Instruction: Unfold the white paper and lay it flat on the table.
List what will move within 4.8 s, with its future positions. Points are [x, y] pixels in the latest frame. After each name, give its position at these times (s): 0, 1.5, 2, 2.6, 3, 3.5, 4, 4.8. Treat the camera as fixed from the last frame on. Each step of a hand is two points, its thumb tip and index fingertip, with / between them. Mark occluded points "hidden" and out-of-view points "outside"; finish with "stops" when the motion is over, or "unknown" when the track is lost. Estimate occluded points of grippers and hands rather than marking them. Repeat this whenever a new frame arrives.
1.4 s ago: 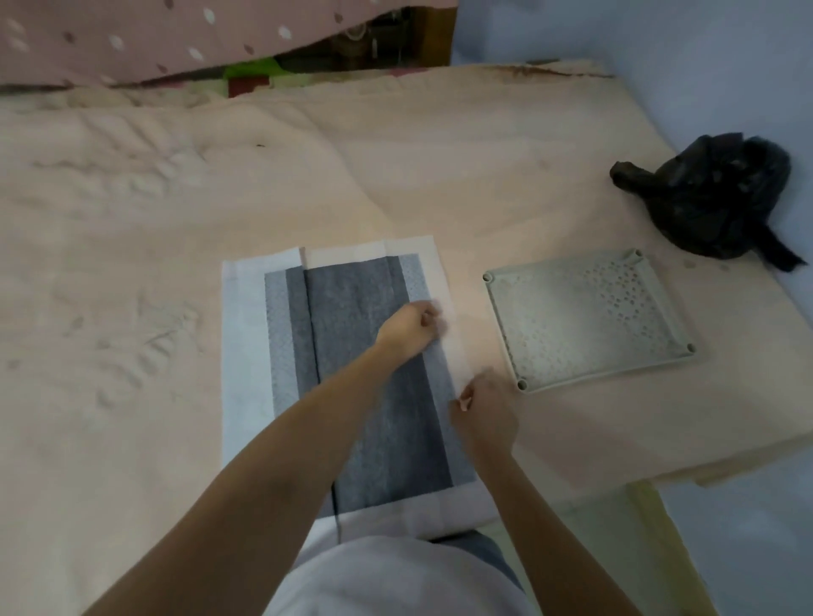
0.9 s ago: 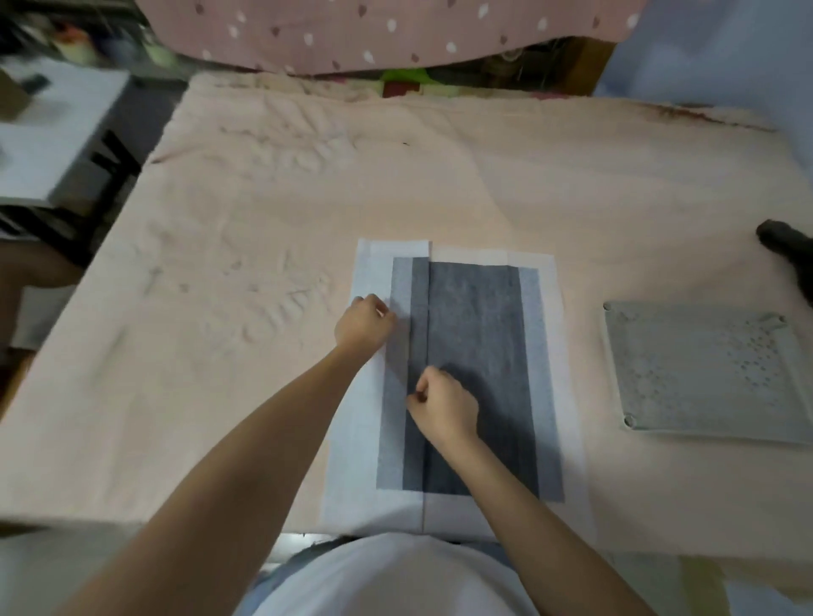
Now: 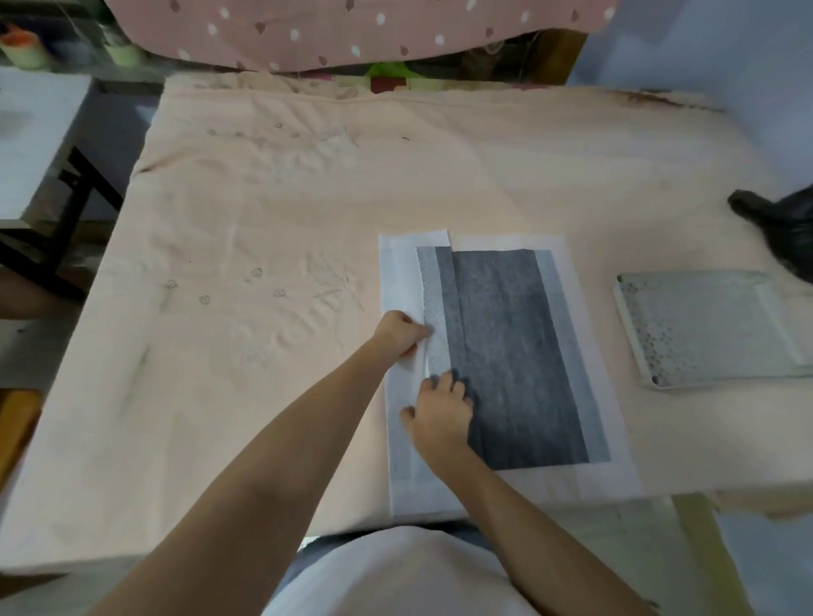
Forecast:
gray and white paper-backed fabric pad: [489, 362] [421, 362] [387, 358] [398, 361] [416, 361] [419, 360] [419, 365] [426, 385]
left hand: [424, 331]/[413, 333] [283, 299]/[275, 294] [232, 312]/[225, 306] [223, 354]/[210, 343] [391, 492]/[383, 450] [390, 529]/[384, 476] [377, 527]/[381, 483] [338, 479]/[330, 483]
right hand: [409, 402]/[434, 380] [268, 437]/[277, 435] [215, 439]/[221, 440] [280, 463]/[282, 455] [438, 488]/[438, 458] [466, 519]/[470, 468] [480, 518]/[474, 475] [538, 472]/[537, 481]

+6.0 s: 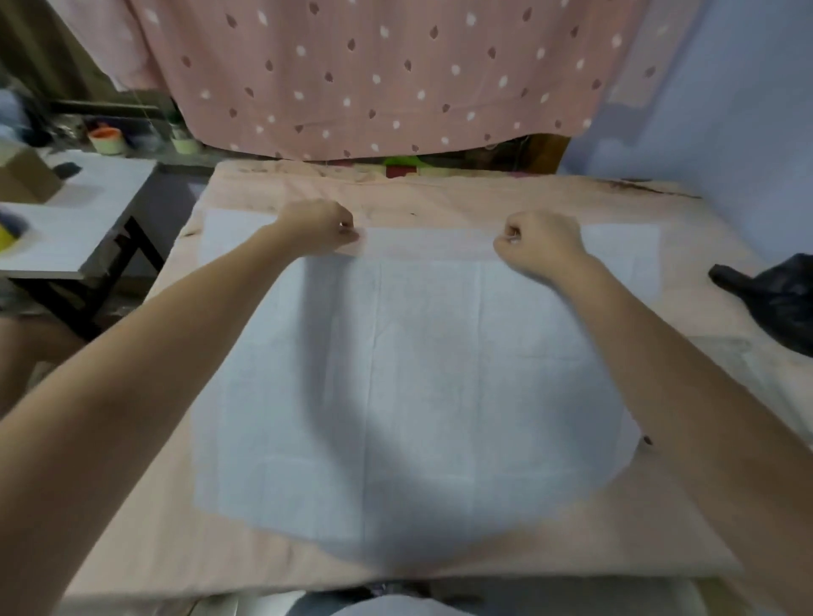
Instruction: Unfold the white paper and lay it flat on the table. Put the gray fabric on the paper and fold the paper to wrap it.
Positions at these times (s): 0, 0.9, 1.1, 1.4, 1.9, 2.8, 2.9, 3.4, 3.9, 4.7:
gray and white paper-backed fabric pad: [426, 381] [392, 379] [394, 386] [412, 392] [415, 398] [424, 432] [425, 433] [424, 409] [425, 396] [422, 391]
left hand: [353, 227]/[337, 237] [351, 441]/[346, 412] [358, 462]/[350, 432] [382, 475]/[369, 432] [383, 549]/[378, 501] [342, 605]/[373, 554] [360, 572]/[360, 551] [349, 422]/[339, 432] [401, 445]/[398, 411] [410, 447]/[403, 417]
right hand: [500, 236]/[515, 250] [428, 427]/[437, 403] [440, 433]/[446, 412] [458, 446]/[465, 419] [456, 529]/[466, 494] [503, 581]/[487, 561] [508, 566]/[495, 553] [492, 426]/[494, 434] [447, 441]/[452, 410] [539, 454]/[546, 426]

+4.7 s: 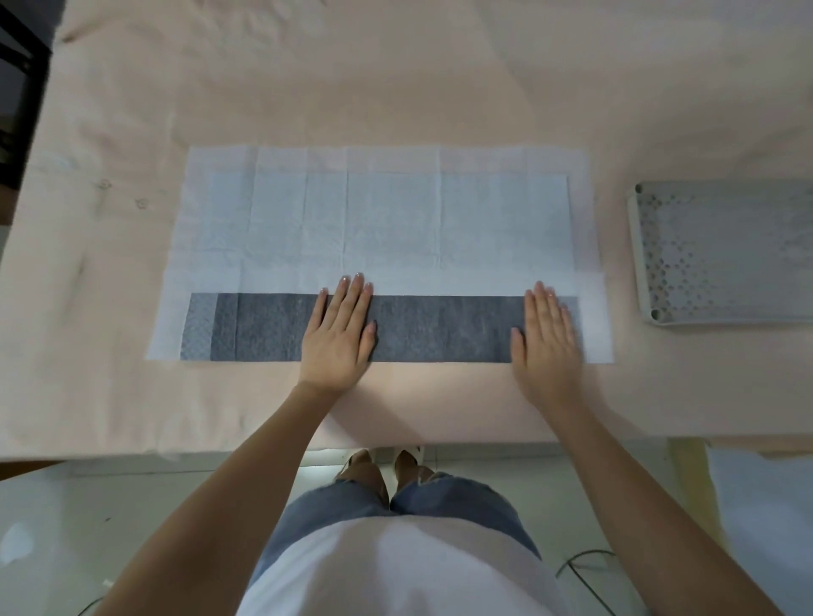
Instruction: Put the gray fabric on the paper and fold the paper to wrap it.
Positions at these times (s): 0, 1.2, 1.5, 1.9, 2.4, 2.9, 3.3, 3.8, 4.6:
gray and white paper-backed fabric pad: [385, 258] [385, 258] [385, 258] [385, 258] [385, 258] [385, 253] [385, 250] [378, 260] [376, 290]
left hand: [369, 320]/[363, 286] [301, 314]/[299, 282] [214, 312]/[210, 281] [220, 294]/[216, 272] [312, 183]/[303, 149] [319, 179]/[314, 118] [310, 167]/[308, 154] [274, 180]/[276, 171] [259, 312]/[264, 297]
right hand: [519, 327]/[533, 296] [440, 315]/[449, 284] [440, 315]/[448, 285] [442, 305]/[449, 283] [446, 195]/[443, 153] [427, 163]/[431, 130] [440, 158]/[443, 151] [478, 177]/[474, 177] [480, 308]/[475, 301]

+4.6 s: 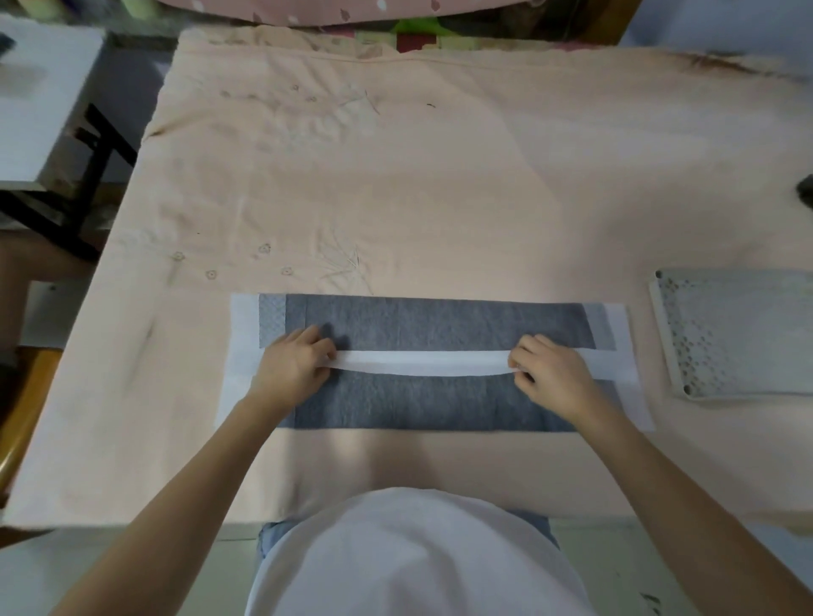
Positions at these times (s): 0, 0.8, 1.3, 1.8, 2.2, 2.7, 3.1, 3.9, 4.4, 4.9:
left hand: [316, 380]/[323, 366] [385, 326]/[373, 306] [382, 327]/[372, 299] [382, 328]/[371, 296] [382, 329]/[371, 297] [382, 327]/[371, 296] [381, 329]/[370, 302] [274, 317]/[262, 289] [248, 311]/[230, 311] [256, 303]/[250, 304]
right hand: [525, 381]/[523, 375] [396, 338]/[408, 308] [394, 329]/[404, 300] [507, 335]/[519, 305] [580, 335]/[593, 309] [553, 329]/[570, 304] [410, 327]/[421, 296] [408, 329]/[422, 298] [267, 434]/[264, 386] [235, 428]/[246, 405]

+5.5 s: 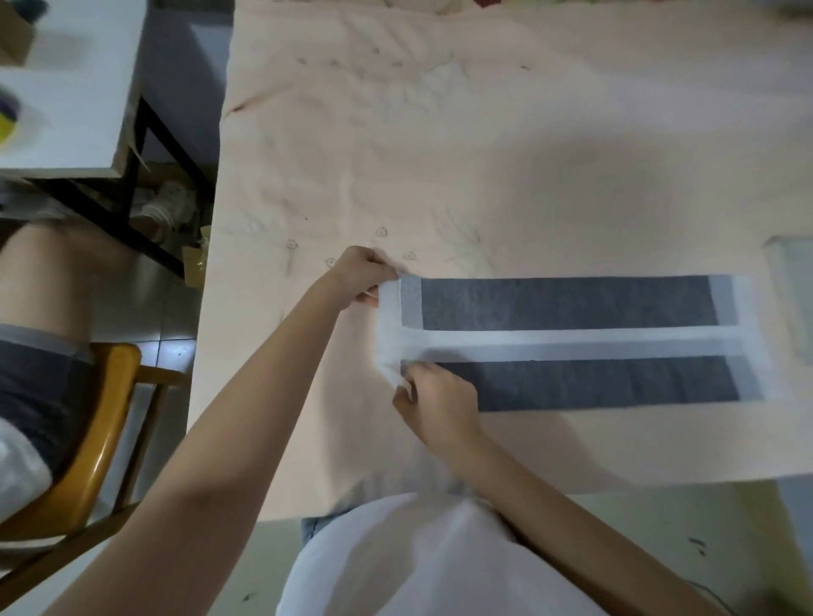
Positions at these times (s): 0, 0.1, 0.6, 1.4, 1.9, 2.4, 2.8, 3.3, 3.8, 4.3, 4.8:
gray and white paper-backed fabric pad: [569, 342] [578, 341] [627, 344] stops
left hand: [394, 275]/[388, 275] [407, 268]/[404, 267] [526, 256]/[529, 256] [592, 278]/[600, 273] [520, 328]/[500, 296] [513, 326]/[500, 297] [518, 327]/[500, 296] [561, 359]/[535, 329] [524, 360]/[503, 329] stops
right hand: [403, 386]/[415, 393] [420, 378]/[433, 392] [557, 385]/[565, 403] [620, 391]/[617, 409] [606, 350]/[606, 347] [516, 316]/[517, 288] [573, 319]/[579, 288] [580, 322]/[582, 289] [580, 323]/[581, 290] [539, 361]/[536, 328] [570, 360]/[569, 326]

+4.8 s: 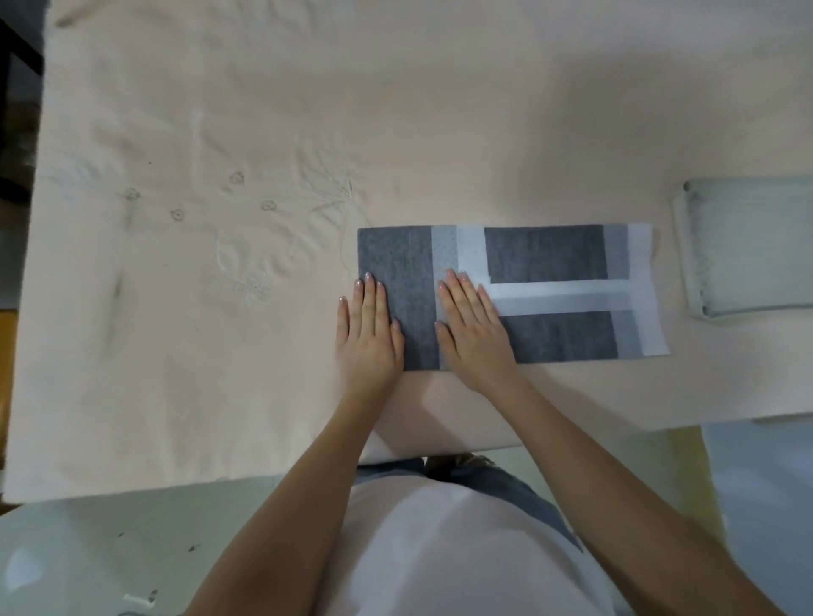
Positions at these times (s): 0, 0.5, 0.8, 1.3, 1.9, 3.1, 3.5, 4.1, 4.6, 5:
gray and white paper-backed fabric pad: [508, 296] [508, 296] [508, 296] [511, 293] [505, 296] [463, 296] stops
left hand: [388, 318]/[372, 287] [489, 282]/[477, 257] [607, 249]/[595, 221] [660, 228]/[638, 216] [638, 225]/[625, 213] [492, 240]/[461, 229] [477, 263]/[465, 251] [493, 266]/[474, 238] [490, 264]/[473, 230] [488, 288]/[469, 256]
right hand: [440, 319]/[447, 282] [560, 331]/[577, 301] [635, 350]/[668, 331] [660, 342]/[669, 343] [652, 340]/[649, 341] [515, 314]/[512, 289] [521, 292]/[525, 258] [503, 260]/[507, 230] [528, 259]/[539, 225] [531, 261]/[543, 229]

